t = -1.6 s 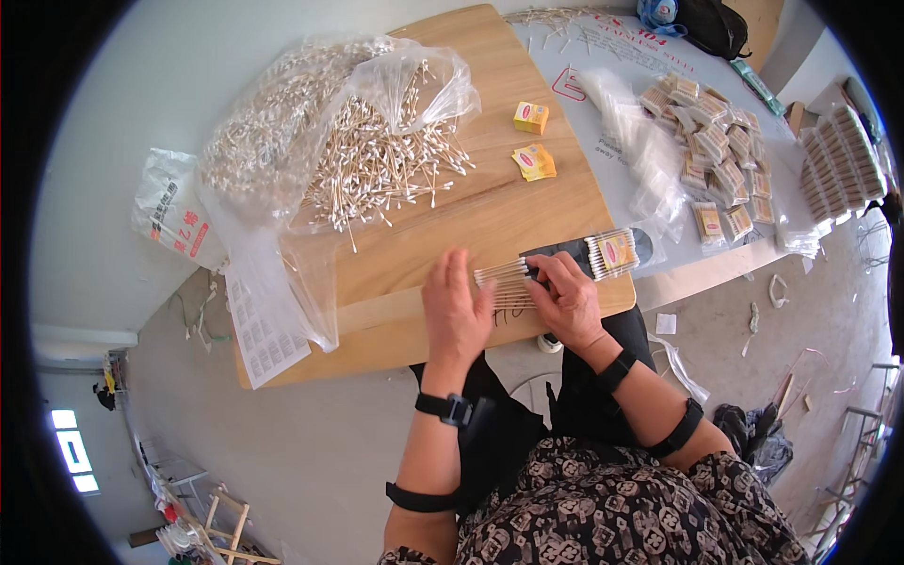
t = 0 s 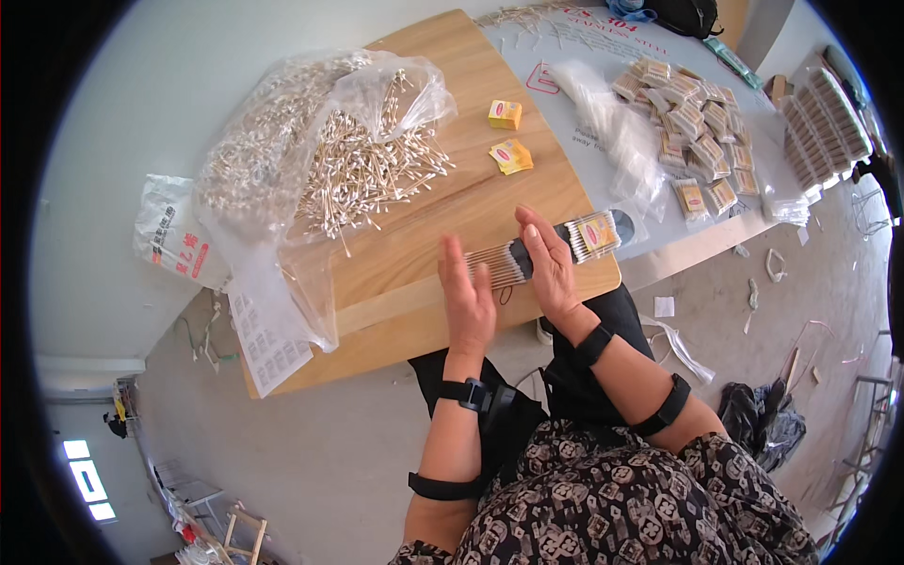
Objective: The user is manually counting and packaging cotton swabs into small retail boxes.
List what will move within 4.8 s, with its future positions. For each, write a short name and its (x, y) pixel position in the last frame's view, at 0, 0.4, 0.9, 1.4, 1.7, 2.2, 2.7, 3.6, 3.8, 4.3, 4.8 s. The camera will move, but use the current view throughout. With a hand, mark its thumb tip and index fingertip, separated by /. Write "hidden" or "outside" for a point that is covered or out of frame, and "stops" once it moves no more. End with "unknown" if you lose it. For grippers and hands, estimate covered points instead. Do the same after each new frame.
row of cotton swabs: (493, 266) (511, 259) (523, 259) (521, 258) (521, 258) (524, 254) (549, 248) (561, 244) (569, 241) (593, 236) (593, 236)
left hand: (497, 270)/(467, 237) (488, 246)/(466, 223) (535, 290)/(503, 243) (538, 291)/(505, 244) (540, 291)/(506, 244) (539, 292)/(507, 244) (563, 289)/(533, 238) (523, 229)/(509, 212) (533, 227)/(518, 212) (525, 225)/(510, 206) (427, 211)/(414, 196)
right hand: (526, 232)/(516, 214) (529, 220)/(516, 209) (539, 276)/(520, 239) (537, 271)/(523, 243) (538, 281)/(524, 246) (572, 265)/(576, 211) (581, 269)/(588, 213) (604, 204)/(591, 209) (601, 206)/(589, 211) (620, 206)/(610, 206) (512, 285)/(507, 275)

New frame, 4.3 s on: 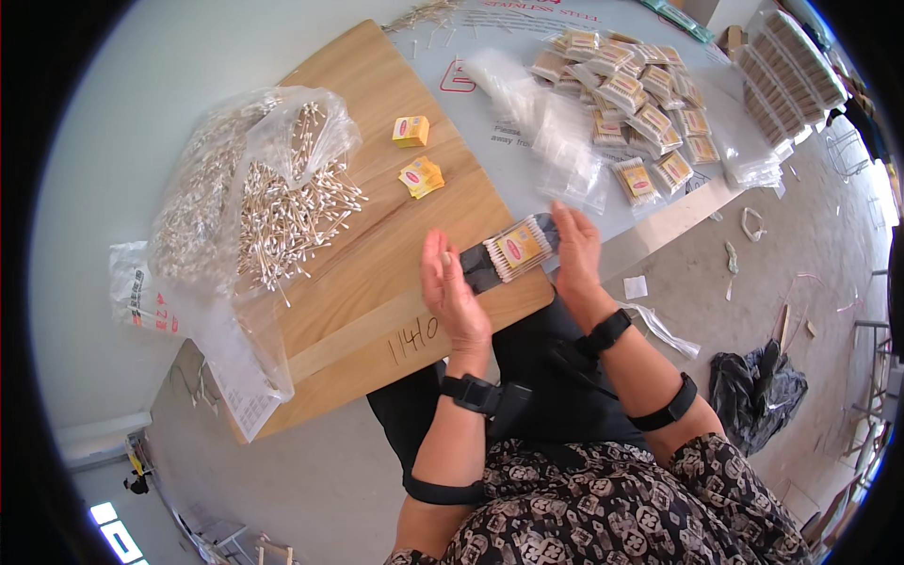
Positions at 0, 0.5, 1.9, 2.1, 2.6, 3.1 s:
small pinch of cotton swabs: hidden hidden (400, 253) (400, 250) (399, 245) (384, 272)
left hand: (442, 252)/(432, 230) (356, 246)/(342, 233) (402, 262)/(383, 247) (402, 265)/(386, 247) (399, 264)/(387, 248) (377, 274)/(368, 258)
right hand: (554, 206)/(545, 206) (445, 312)/(437, 304) (444, 295)/(453, 289) (442, 296)/(453, 289) (438, 298)/(449, 288) (584, 77)/(579, 81)

